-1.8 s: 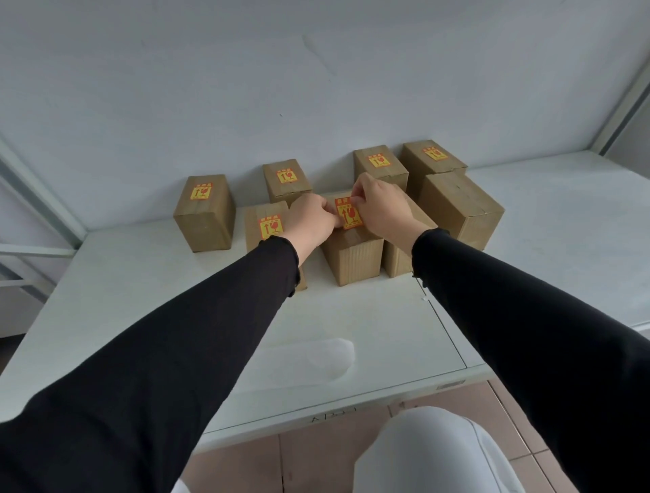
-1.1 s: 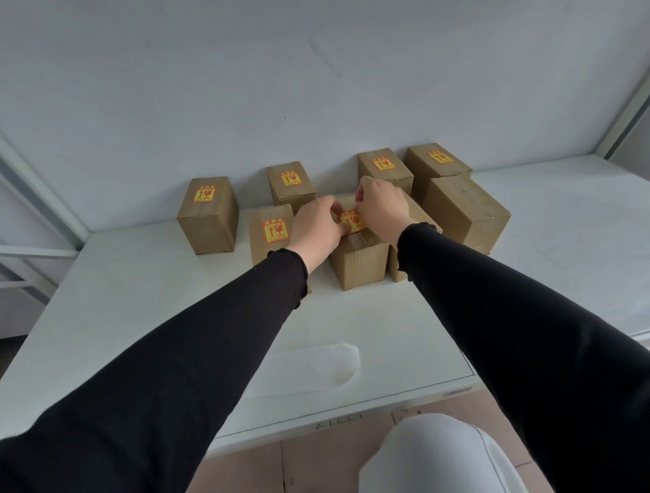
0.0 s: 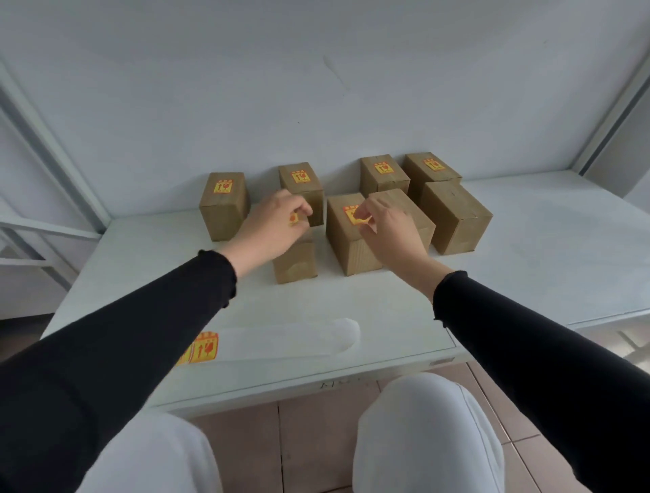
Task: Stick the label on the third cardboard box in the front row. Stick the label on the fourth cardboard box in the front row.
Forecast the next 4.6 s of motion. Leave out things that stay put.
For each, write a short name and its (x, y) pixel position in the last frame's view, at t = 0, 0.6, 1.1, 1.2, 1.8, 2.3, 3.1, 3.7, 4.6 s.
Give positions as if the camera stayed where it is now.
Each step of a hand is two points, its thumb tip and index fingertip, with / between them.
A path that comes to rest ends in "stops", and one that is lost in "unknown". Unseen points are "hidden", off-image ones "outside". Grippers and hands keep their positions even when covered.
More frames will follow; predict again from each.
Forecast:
yellow and red fragile sticker: (205, 347) (205, 347) (205, 347) (211, 354) (217, 352) (272, 290) (405, 209) (402, 205) (396, 209)
white sticker backing strip: (269, 342) (269, 342) (302, 345) (300, 342) (309, 344) (299, 350) stops
left hand: (307, 220)/(310, 214) (188, 335)/(193, 318) (195, 339)/(197, 346) (198, 340)/(200, 348) (191, 339)/(192, 344) (232, 300)/(232, 299) (400, 212)/(396, 216) (398, 209)/(392, 212) (396, 208)/(386, 200)
right hand: (365, 222)/(358, 216) (226, 330)/(222, 323) (232, 346)/(230, 333) (231, 344)/(228, 335) (229, 337)/(227, 343) (283, 275)/(284, 281) (417, 196)/(414, 197) (412, 190)/(407, 193) (405, 196)/(402, 195)

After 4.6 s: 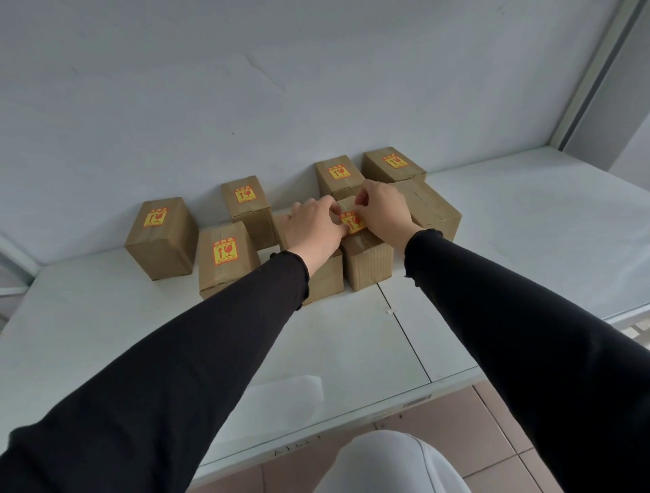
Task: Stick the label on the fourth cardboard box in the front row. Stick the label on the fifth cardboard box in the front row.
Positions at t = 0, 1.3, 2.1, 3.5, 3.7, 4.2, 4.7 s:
yellow and red fragile sticker: (102, 443) (102, 443) (102, 443) (116, 433) (139, 393) (269, 291) (402, 212)
white sticker backing strip: (269, 407) (269, 407) (269, 407) (257, 384) (262, 409) stops
left hand: (350, 221)/(339, 213) (319, 225)/(318, 210) (78, 430)/(84, 398) (95, 423)/(90, 419) (94, 422)/(91, 411) (243, 297)/(241, 305) (393, 214)/(389, 220)
right hand: (361, 204)/(357, 204) (369, 220)/(360, 213) (122, 425)/(120, 408) (133, 421)/(129, 429) (158, 376)/(157, 383) (286, 266)/(285, 273) (416, 186)/(411, 189)

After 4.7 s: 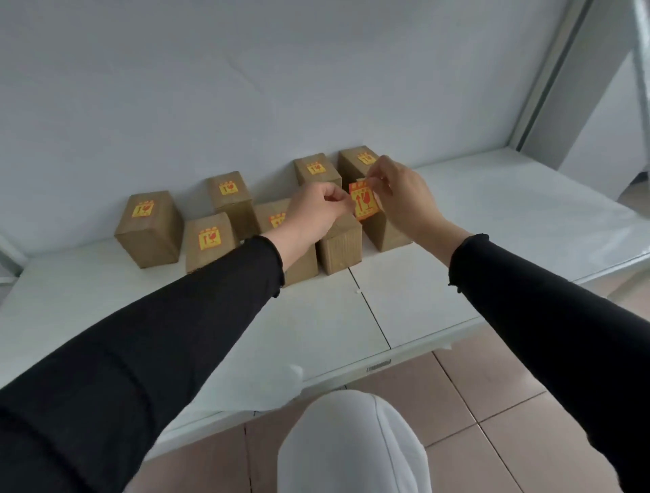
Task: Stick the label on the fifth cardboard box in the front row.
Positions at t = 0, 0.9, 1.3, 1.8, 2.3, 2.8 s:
yellow and red fragile sticker: (365, 199) (389, 188) stops
left hand: (357, 201)/(354, 207) (383, 190)/(380, 195) (381, 192)/(376, 192) (381, 189)/(378, 188) (388, 198)/(377, 186) (378, 200)/(376, 184)
right hand: (376, 177)/(373, 180) (399, 175)/(395, 176) (393, 185)/(394, 180) (392, 181)/(390, 178) (401, 197)/(392, 185) (400, 189)/(393, 182)

